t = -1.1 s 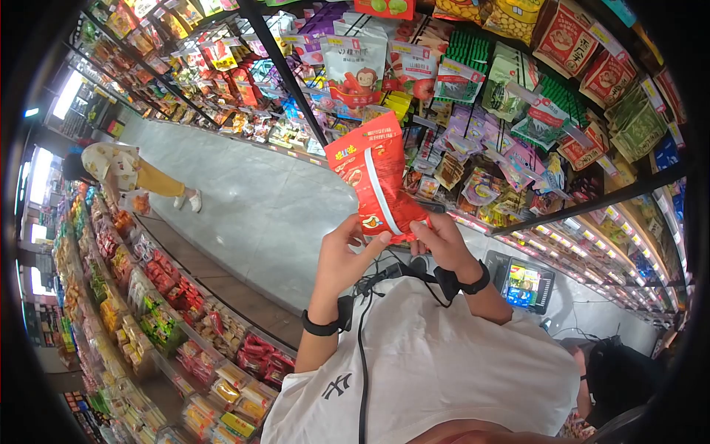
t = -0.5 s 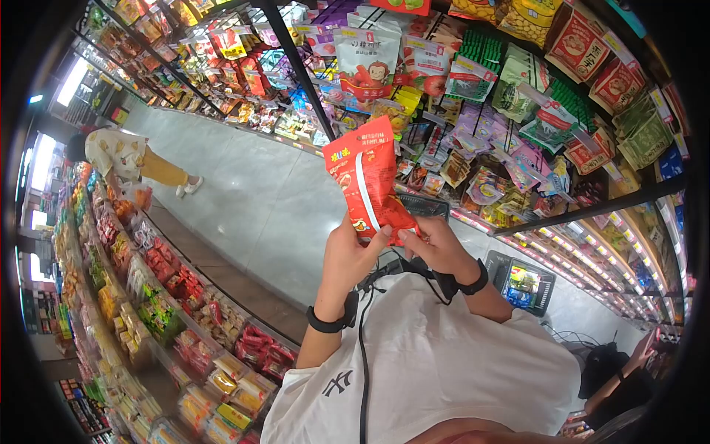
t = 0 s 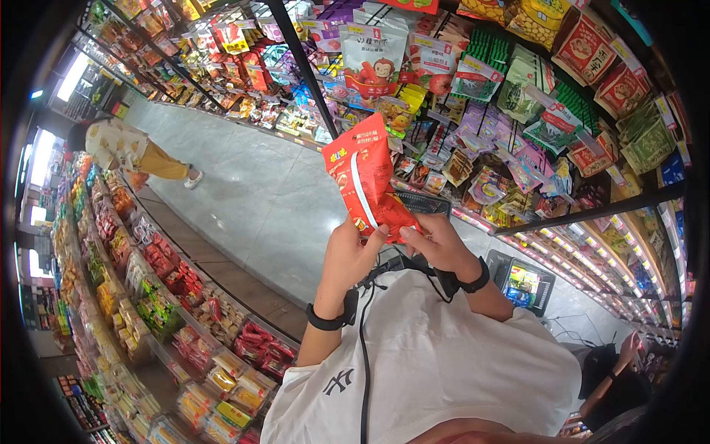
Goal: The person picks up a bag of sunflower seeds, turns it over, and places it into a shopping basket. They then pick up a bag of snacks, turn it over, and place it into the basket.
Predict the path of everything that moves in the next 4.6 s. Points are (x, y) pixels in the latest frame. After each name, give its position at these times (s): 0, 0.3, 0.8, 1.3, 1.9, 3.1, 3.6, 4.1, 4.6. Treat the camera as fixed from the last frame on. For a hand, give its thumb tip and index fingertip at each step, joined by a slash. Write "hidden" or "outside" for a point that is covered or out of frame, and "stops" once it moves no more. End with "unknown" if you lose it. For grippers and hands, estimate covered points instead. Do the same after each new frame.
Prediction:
red snack bag with white stripe: (367, 181) (362, 182) (344, 192) (321, 212) (291, 236) (292, 281) (289, 277) stops
left hand: (384, 228)/(376, 217) (374, 228)/(374, 221) (361, 236)/(363, 233) (345, 268)/(340, 252) (319, 287)/(311, 269) (276, 293)/(281, 288) (281, 295)/(283, 287) (284, 292)/(280, 284) (283, 289)/(281, 281)
right hand: (402, 231)/(397, 229) (400, 231)/(391, 225) (389, 233)/(375, 229) (373, 239)/(363, 252) (344, 254)/(340, 270) (334, 273)/(332, 278) (339, 273)/(334, 277) (332, 274)/(337, 284) (330, 277)/(339, 287)

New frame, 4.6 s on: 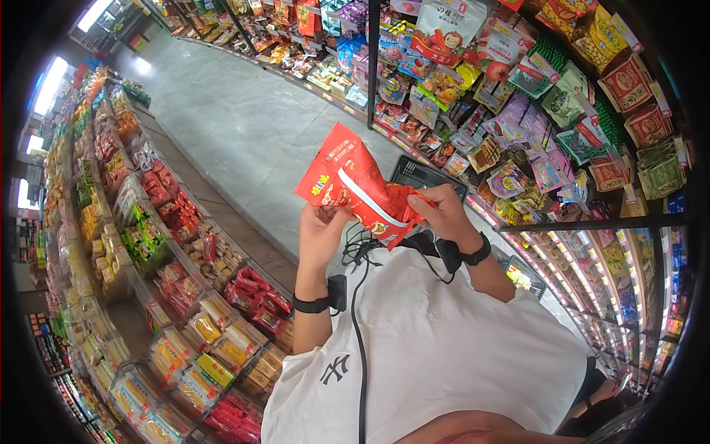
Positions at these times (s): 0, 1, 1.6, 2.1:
red snack bag with white stripe: (358, 189) (351, 187) (385, 214) (463, 168)
left hand: (347, 207)/(347, 196) (344, 201)/(346, 198) (373, 215)/(368, 208) (382, 206)/(382, 199)
right hand: (410, 198)/(412, 215) (402, 192)/(399, 198) (407, 203)/(401, 189) (474, 170)/(475, 164)

